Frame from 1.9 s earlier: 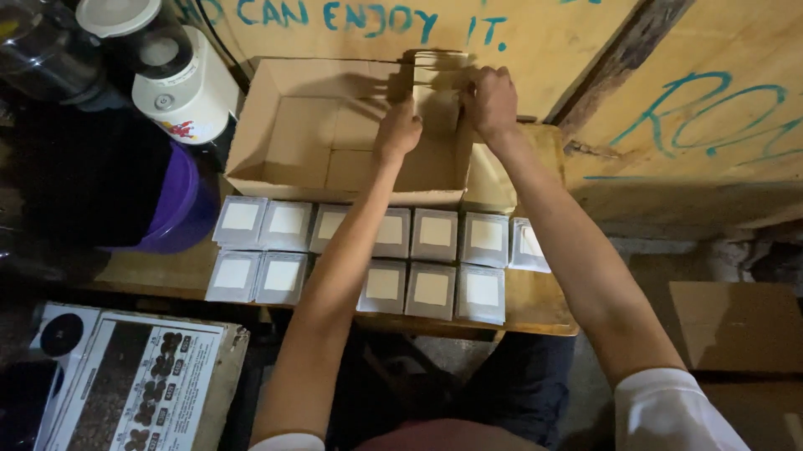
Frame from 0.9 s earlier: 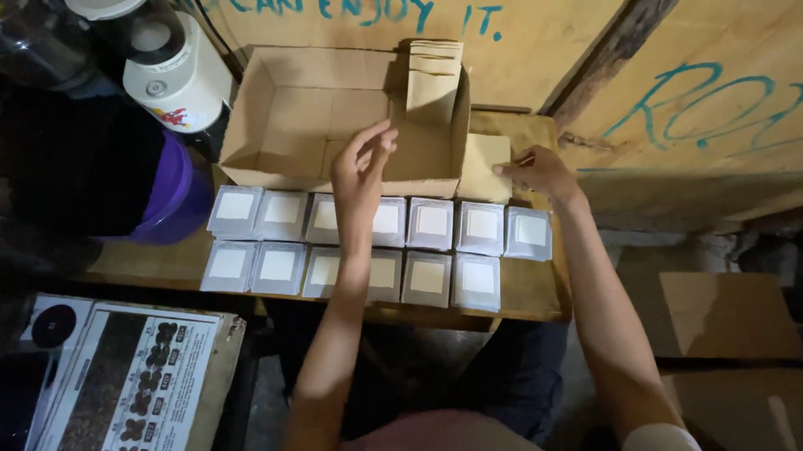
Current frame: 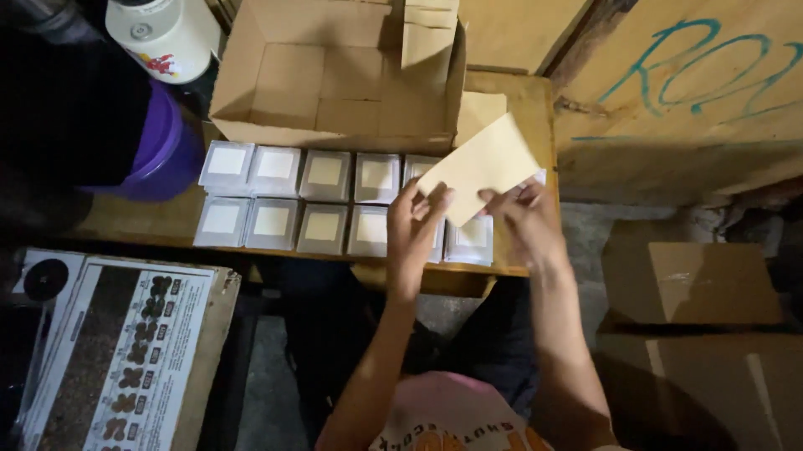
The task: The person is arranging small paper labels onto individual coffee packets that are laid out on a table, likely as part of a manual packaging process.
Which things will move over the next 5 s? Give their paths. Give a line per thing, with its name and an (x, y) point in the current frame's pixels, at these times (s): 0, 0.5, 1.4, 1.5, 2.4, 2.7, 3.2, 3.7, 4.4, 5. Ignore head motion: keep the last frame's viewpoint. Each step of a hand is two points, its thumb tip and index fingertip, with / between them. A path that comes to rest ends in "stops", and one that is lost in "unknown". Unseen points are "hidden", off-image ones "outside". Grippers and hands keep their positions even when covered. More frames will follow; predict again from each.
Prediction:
brown paper envelope: (479, 169) (453, 212) (470, 208) (471, 209) (492, 211) (491, 220) (489, 220) (490, 217) (498, 204) (431, 199)
left hand: (453, 194)/(444, 174) (418, 214)/(414, 218) (446, 205)/(434, 223) (441, 208)/(427, 225) (451, 217)/(448, 219) (451, 217)/(446, 220) (451, 211)/(449, 215) (445, 208)/(450, 206) (432, 209)/(411, 170) (430, 207)/(403, 168)
right hand: (483, 194)/(490, 179) (494, 213)/(511, 181) (499, 213)/(521, 198) (500, 216)/(522, 197) (530, 228)/(539, 228) (514, 227)/(526, 228) (517, 228)/(515, 227) (529, 225)/(524, 241) (530, 227)/(523, 239) (478, 243)/(476, 236)

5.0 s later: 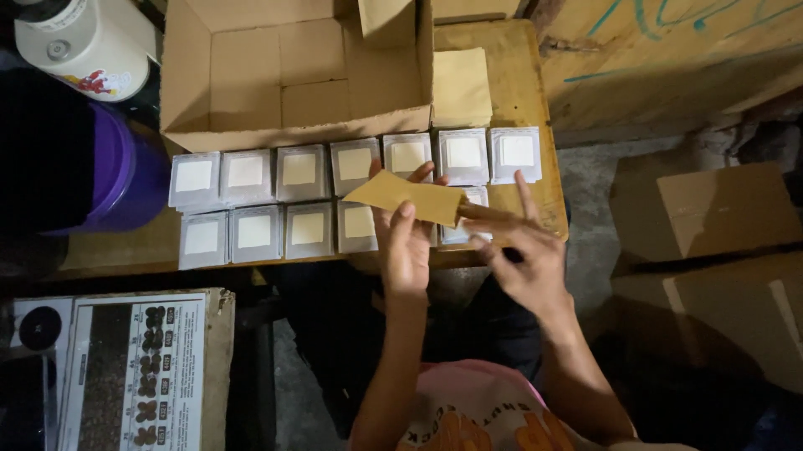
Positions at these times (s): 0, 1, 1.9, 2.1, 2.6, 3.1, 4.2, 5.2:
brown paper envelope: (408, 198) (388, 197) (390, 201) (394, 204) (395, 204) (405, 207) (432, 208) (432, 220)
white drip coffee packet: (516, 153) (529, 149) (474, 209) (476, 212) (472, 216) (467, 215) hidden hidden
left hand: (410, 205)/(376, 160) (387, 202)/(351, 166) (383, 203)/(361, 182) (390, 203)/(363, 182) (388, 202)/(362, 180) (412, 203)/(364, 182) (393, 208)/(390, 184) (412, 195)/(411, 195)
right hand: (468, 238)/(465, 230) (526, 154)/(545, 159) (465, 214)/(475, 202) (462, 216)/(468, 204) (466, 220)/(466, 210) (461, 219)/(467, 203) (459, 216)/(465, 211) (469, 183)/(467, 188)

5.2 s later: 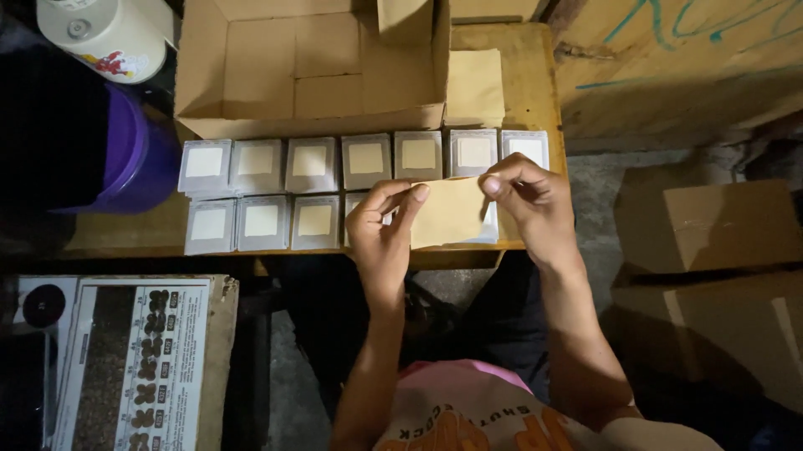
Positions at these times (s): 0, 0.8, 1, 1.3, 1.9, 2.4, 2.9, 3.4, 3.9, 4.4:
brown paper envelope: (448, 212) (442, 196) (424, 174) (439, 180) outside (405, 1) (402, 5) stops
left hand: (426, 188)/(425, 188) (408, 161)/(406, 159) (381, 143)/(379, 140) (411, 151)/(406, 143) outside (373, 15)/outside (367, 19)/outside (392, 35)/(379, 2) (422, 126)/(422, 102) (424, 173)/(423, 150)
right hand: (483, 180)/(481, 185) (467, 183)/(468, 192) (454, 208)/(457, 203) (470, 172)/(478, 167) outside outside/(433, 1) outside (534, 65)/(540, 59) (530, 148)/(558, 144) (484, 100)/(509, 90)

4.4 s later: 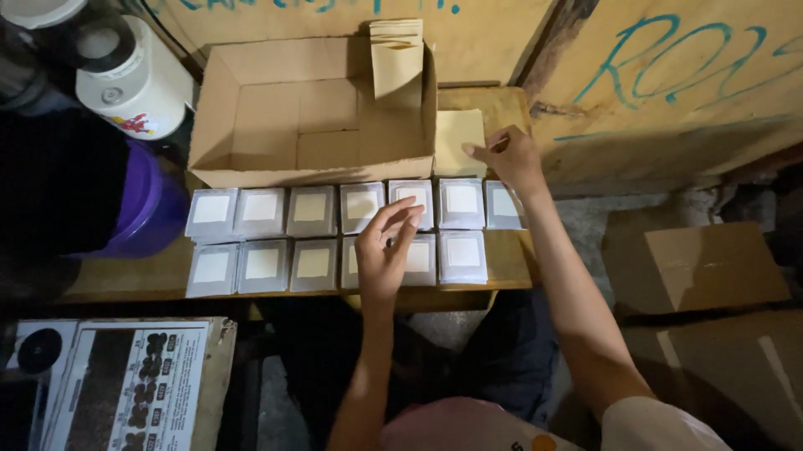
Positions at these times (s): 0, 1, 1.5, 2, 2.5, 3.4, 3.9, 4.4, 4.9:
brown paper envelope: (460, 142) (457, 228) (453, 254) (449, 258) (444, 258) (430, 258) (444, 257) stops
left hand: (418, 217)/(416, 198) (429, 239)/(423, 246) (430, 257)/(428, 263) (421, 262)/(418, 269) (427, 261)/(425, 267) (417, 259)/(414, 257) (424, 261)/(422, 263) (423, 263)/(415, 279) (423, 262)/(403, 286)
right hand: (470, 153)/(492, 144) (501, 220)/(515, 197) (493, 248)/(507, 220) (489, 250)/(508, 238) (480, 246)/(506, 231) (465, 250)/(480, 229) (477, 250)/(496, 230) (478, 256)/(493, 236) (478, 258)/(487, 269)

